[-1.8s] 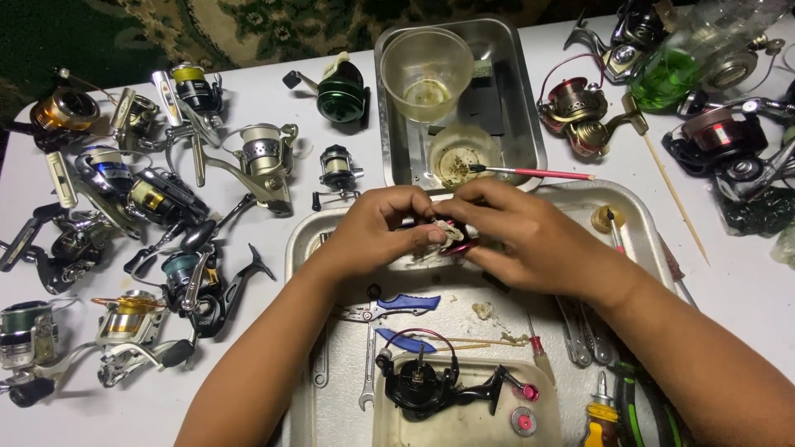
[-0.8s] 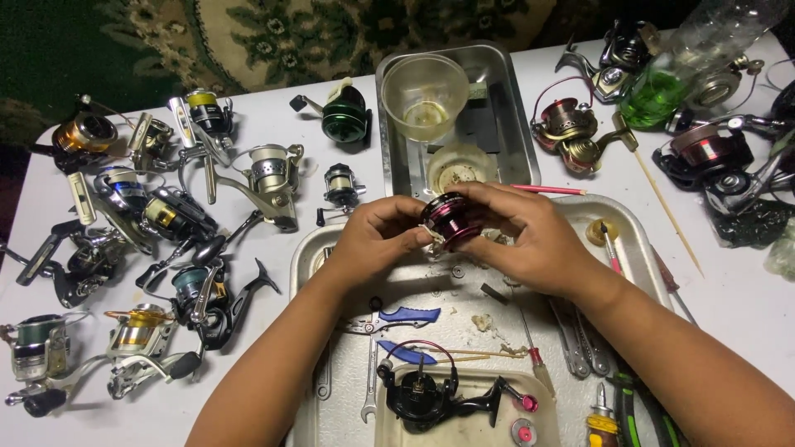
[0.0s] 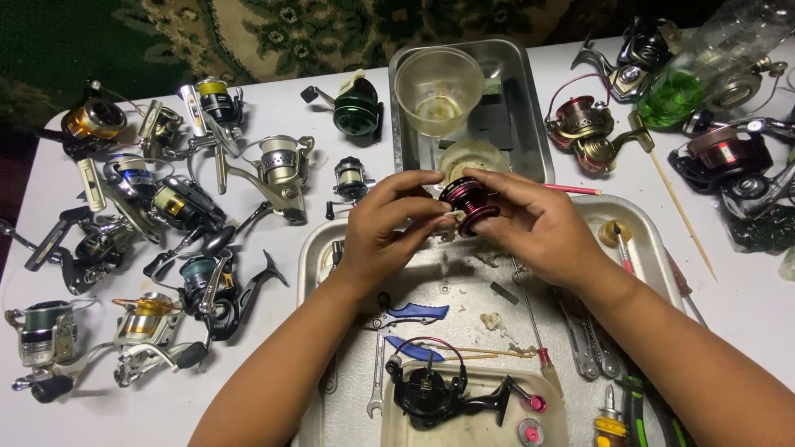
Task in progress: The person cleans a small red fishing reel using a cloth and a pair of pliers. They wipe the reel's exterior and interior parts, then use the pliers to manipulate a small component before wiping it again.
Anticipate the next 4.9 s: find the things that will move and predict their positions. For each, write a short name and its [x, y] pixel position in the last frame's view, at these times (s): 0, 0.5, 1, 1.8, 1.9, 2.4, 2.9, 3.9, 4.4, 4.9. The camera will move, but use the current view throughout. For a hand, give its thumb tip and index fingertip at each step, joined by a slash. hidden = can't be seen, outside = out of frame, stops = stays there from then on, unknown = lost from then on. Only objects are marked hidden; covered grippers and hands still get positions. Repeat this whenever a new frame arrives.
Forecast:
red and black reel spool: [470, 205] [466, 219] [464, 228] [462, 237] [465, 235] [464, 218] [467, 216] [468, 220] [469, 229] [472, 233]
small white cloth scrap: [447, 226] [450, 226] [449, 229] [454, 232] [454, 232] [444, 234] [447, 234] stops
left hand: [450, 212]/[448, 203] [449, 222]/[452, 210] [445, 230]/[445, 229] [452, 234]/[451, 226] [451, 234]/[455, 225] [442, 223]/[445, 211] [447, 227]/[445, 215] [446, 230]/[450, 211] [446, 237]/[451, 220] [454, 243]/[454, 230]
right hand: [476, 228]/[468, 171] [476, 238]/[460, 180] [470, 246]/[452, 194] [469, 255]/[449, 207] [473, 252]/[455, 208] [471, 246]/[464, 184] [477, 239]/[472, 183] [474, 245]/[465, 185] [478, 251]/[466, 197] [478, 258]/[463, 204]

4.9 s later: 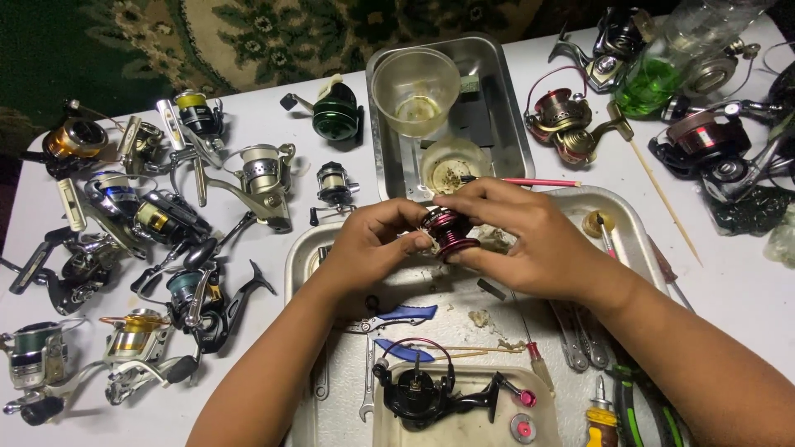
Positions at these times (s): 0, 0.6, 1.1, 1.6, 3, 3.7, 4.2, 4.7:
red and black reel spool: [450, 232] [448, 241] [446, 246] [444, 219] [445, 226] [440, 251] [441, 250] [444, 237]
small white cloth scrap: [429, 240] [432, 237] [435, 233] [423, 219] [423, 235] [434, 243] [435, 241] [427, 237]
left hand: [432, 243]/[433, 230] [438, 238]/[439, 230] [442, 232]/[437, 228] [425, 215]/[429, 212] [430, 229]/[430, 216] [439, 239]/[427, 230] [439, 243]/[429, 228] [432, 238]/[434, 218]
right hand: [457, 257]/[438, 204] [453, 263]/[438, 220] [449, 264]/[435, 220] [456, 241]/[445, 188] [446, 250]/[436, 192] [440, 267]/[426, 224] [440, 267]/[428, 225] [449, 260]/[436, 209]

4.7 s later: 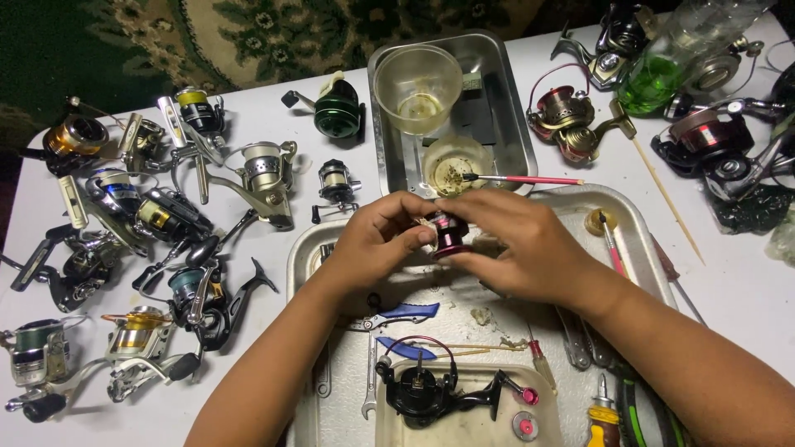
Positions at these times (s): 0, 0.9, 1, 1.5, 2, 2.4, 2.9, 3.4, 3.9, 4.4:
red and black reel spool: [447, 235] [484, 187] [501, 175] [479, 184] [438, 190] [445, 210] [472, 201] [498, 181] [495, 192] [443, 217]
small white cloth scrap: [430, 235] [420, 217] [435, 267] stops
left hand: [435, 235]/[437, 215] [419, 201]/[420, 204] [454, 238]/[449, 234] [452, 237]/[414, 169] [422, 214]/[404, 154] [424, 227]/[423, 155] [412, 212]/[418, 161] [428, 216]/[437, 186] [404, 192]/[399, 148] [274, 239]/[218, 181]
right hand: [452, 258]/[439, 206] [515, 177]/[473, 140] [530, 162]/[487, 130] [504, 168]/[466, 152] [537, 158]/[515, 120] [453, 246]/[454, 178] [492, 205]/[468, 168] [511, 168]/[463, 164] [499, 177]/[457, 173] [433, 218]/[408, 193]

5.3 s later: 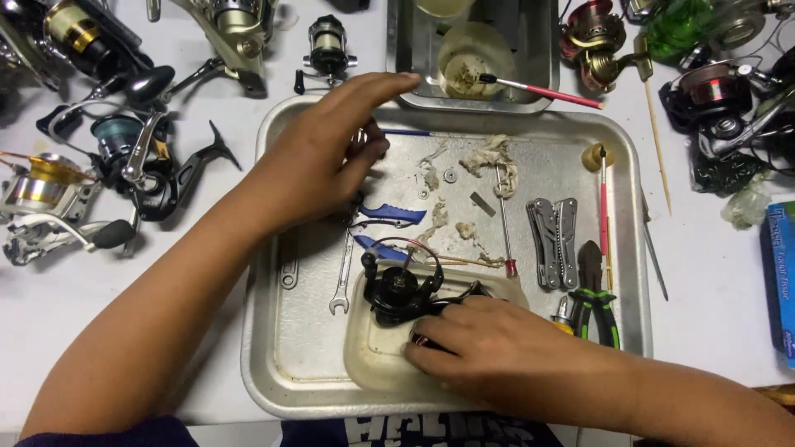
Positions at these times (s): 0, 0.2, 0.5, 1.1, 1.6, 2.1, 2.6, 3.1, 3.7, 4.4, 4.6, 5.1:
larger crumpled stained cloth: [489, 161] [489, 161] [474, 160] [498, 180] [505, 194] [514, 211] stops
small round metal gear: [450, 175] [450, 175] [450, 175] [450, 175] [449, 180] [454, 183] [475, 149] [481, 125] [473, 125] [469, 133] [468, 133] [463, 126]
left hand: [372, 148]/[416, 84] [424, 127]/[443, 109] [494, 78]/[516, 35] [420, 157]/[408, 159] [442, 141]/[405, 144] [451, 97]/[446, 97] [437, 56]/[449, 47] [476, 109]/[492, 88] [475, 116]/[486, 103] [470, 110]/[476, 110] [469, 114]/[476, 112] [459, 113]/[464, 116]
right hand: [449, 363]/[414, 349] [473, 284]/[473, 272] [492, 155]/[484, 146] [516, 166]/[517, 171] [454, 176]/[464, 170] [460, 176]/[461, 169] [485, 148]/[485, 135] [489, 131]/[493, 120] [486, 118]/[487, 112] [482, 127]/[485, 110] [484, 125]/[483, 117] [482, 111]/[478, 101]

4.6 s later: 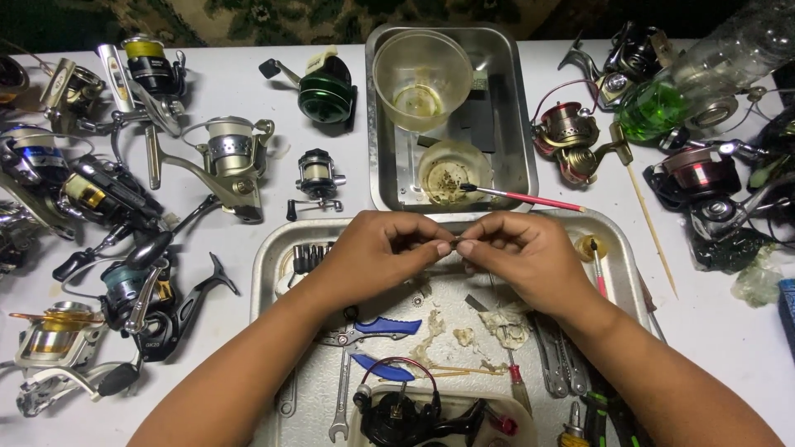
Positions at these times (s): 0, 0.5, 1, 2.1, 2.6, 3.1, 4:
left hand: [446, 249]/[453, 243] [438, 243]/[444, 241] [435, 243]/[442, 240] [441, 246]/[448, 235] [441, 247]/[448, 236] [436, 241]/[440, 232] [436, 240]/[441, 232]
right hand: [464, 249]/[463, 240] [459, 240]/[454, 231] [471, 241]/[461, 229] [454, 245]/[451, 227] [458, 244]/[454, 227] [471, 243]/[471, 224] [460, 253]/[454, 233]

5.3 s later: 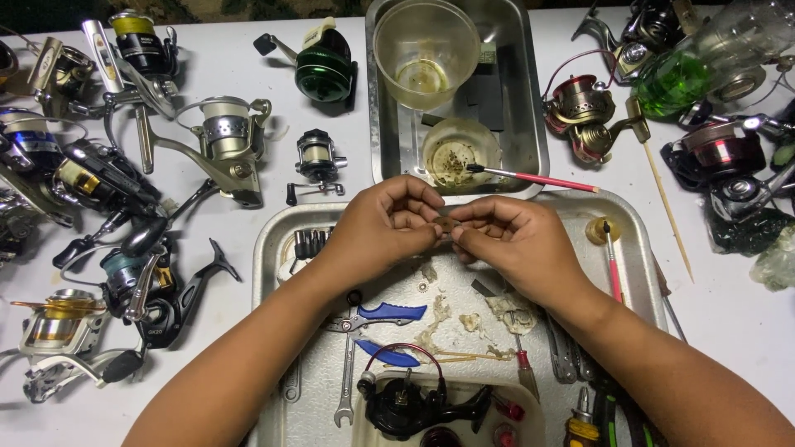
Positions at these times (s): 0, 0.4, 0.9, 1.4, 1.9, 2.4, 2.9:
small round metal gear: [445, 227] [442, 223] [443, 232] [449, 255] [451, 252] [446, 256] [446, 249]
left hand: [438, 235]/[438, 203] [444, 235]/[436, 200] [440, 241]/[440, 206] [441, 263]/[450, 233] [441, 255]/[450, 224] [439, 252]/[448, 226] [437, 246]/[450, 224]
right hand: [458, 237]/[452, 216] [456, 235]/[450, 213] [464, 252]/[456, 243] [473, 266]/[471, 265] [466, 272]/[465, 272] [468, 267]/[466, 266] [468, 255]/[460, 251]

